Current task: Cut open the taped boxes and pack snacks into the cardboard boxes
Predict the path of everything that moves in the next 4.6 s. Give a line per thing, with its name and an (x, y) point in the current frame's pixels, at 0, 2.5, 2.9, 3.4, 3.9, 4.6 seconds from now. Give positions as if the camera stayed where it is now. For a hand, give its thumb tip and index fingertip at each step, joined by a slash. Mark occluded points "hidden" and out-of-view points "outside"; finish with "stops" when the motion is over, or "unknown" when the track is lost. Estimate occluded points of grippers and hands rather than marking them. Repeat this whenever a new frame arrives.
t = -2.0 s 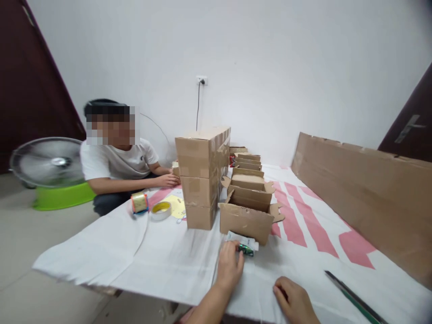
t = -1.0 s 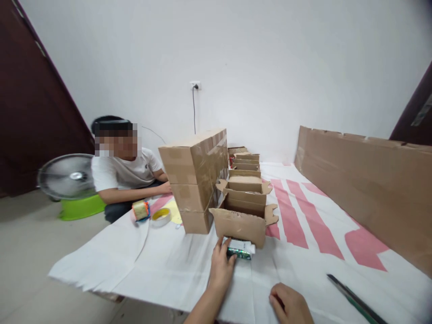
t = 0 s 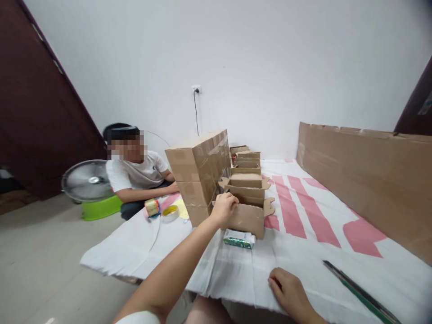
small taped cardboard box: hidden (196, 263) (272, 268) (282, 269) stops
green utility knife: (360, 292) (360, 292) (360, 292) (359, 291) (301, 248) (293, 255)
left hand: (234, 202)/(238, 205) (172, 253)/(168, 237) (248, 285)/(243, 256) (250, 281)/(245, 250) (257, 290)/(245, 241) (256, 288)/(248, 242)
right hand: (272, 278)/(271, 284) (272, 278)/(271, 284) (310, 265)/(300, 266) (364, 301)/(364, 288) (314, 260)/(303, 242) (316, 264)/(294, 255)

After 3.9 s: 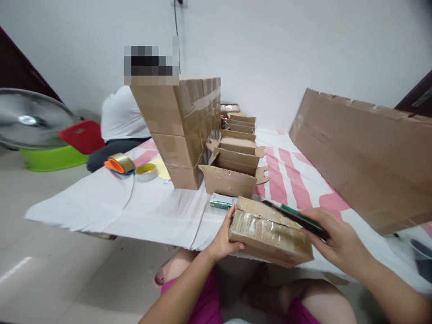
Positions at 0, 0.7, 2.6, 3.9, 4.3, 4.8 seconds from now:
green utility knife: (297, 218) (286, 223) hidden (309, 231) (342, 243) (324, 239)
right hand: (307, 228)/(299, 213) (306, 231)/(286, 223) unknown

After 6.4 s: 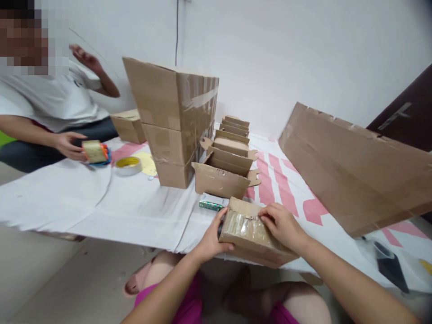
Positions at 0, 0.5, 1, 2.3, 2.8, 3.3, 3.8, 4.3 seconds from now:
small taped cardboard box: (257, 233) (256, 233) (255, 233) (259, 233) (260, 235) (260, 236) (263, 236) (265, 237)
left hand: (232, 250)/(226, 209) (233, 250)/(226, 209) (232, 252)/(226, 209) (234, 250)/(229, 210) (234, 251)/(228, 210) (233, 251)/(227, 210) (232, 238)/(230, 217) (231, 232)/(230, 240)
right hand: (265, 216)/(260, 217) (265, 215)/(261, 219) (268, 228)/(263, 232) (291, 286)/(284, 294) unknown

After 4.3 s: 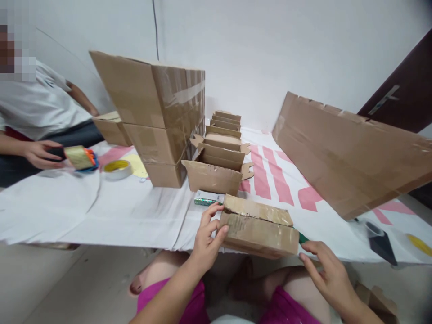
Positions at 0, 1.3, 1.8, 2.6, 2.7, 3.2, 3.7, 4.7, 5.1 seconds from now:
left hand: (225, 226)/(225, 234) (226, 223)/(226, 230) (225, 223)/(224, 232) (224, 224)/(230, 226) (223, 225)/(230, 226) (239, 243)/(235, 212) (236, 238)/(232, 223) stops
right hand: (304, 257)/(301, 250) (269, 244)/(263, 232) (268, 234)/(265, 235) (269, 236)/(262, 224) (270, 237)/(263, 226) (269, 260)/(262, 257) (278, 227)/(270, 221) (262, 219)/(259, 218) (265, 213)/(260, 210)

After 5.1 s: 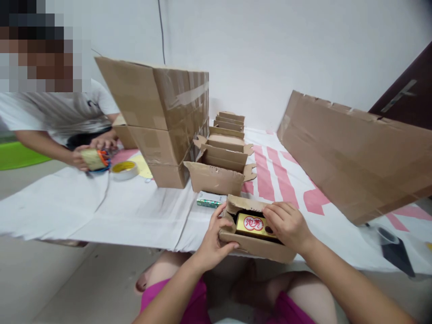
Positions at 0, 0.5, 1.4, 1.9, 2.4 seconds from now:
small taped cardboard box: (257, 230) (258, 230) (259, 231) (213, 214) (206, 218)
yellow snack box: (257, 225) (257, 225) (262, 221) (303, 213) (277, 232)
left hand: (237, 242)/(232, 227) (237, 242)/(232, 227) (235, 246)/(228, 239) (188, 234)/(180, 236) (173, 232)/(166, 201)
right hand: (267, 215)/(262, 213) (273, 204)/(261, 197) (274, 230)/(275, 216) (310, 222)/(319, 209) (284, 238)/(292, 218)

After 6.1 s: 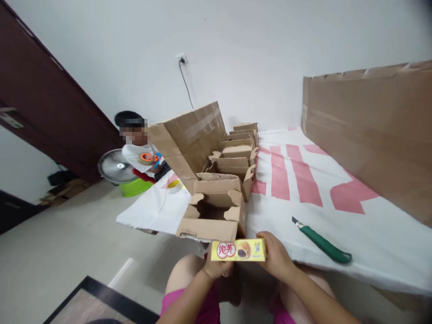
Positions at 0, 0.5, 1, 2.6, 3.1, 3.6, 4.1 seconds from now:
small taped cardboard box: (215, 214) (215, 214) (215, 214) (217, 206) (223, 200) (228, 194) (227, 193)
yellow snack box: (238, 250) (241, 243) (243, 243) (219, 251) (228, 223) (239, 218) (230, 218)
left hand: (234, 253)/(232, 250) (234, 253)/(230, 241) (233, 252)/(231, 239) (182, 206)/(192, 208) unknown
right hand: (260, 256)/(257, 237) (257, 254)/(257, 237) (256, 255)/(255, 235) (230, 264)/(237, 236) (236, 231)/(244, 210) (246, 225)/(253, 215) (245, 225)/(252, 211)

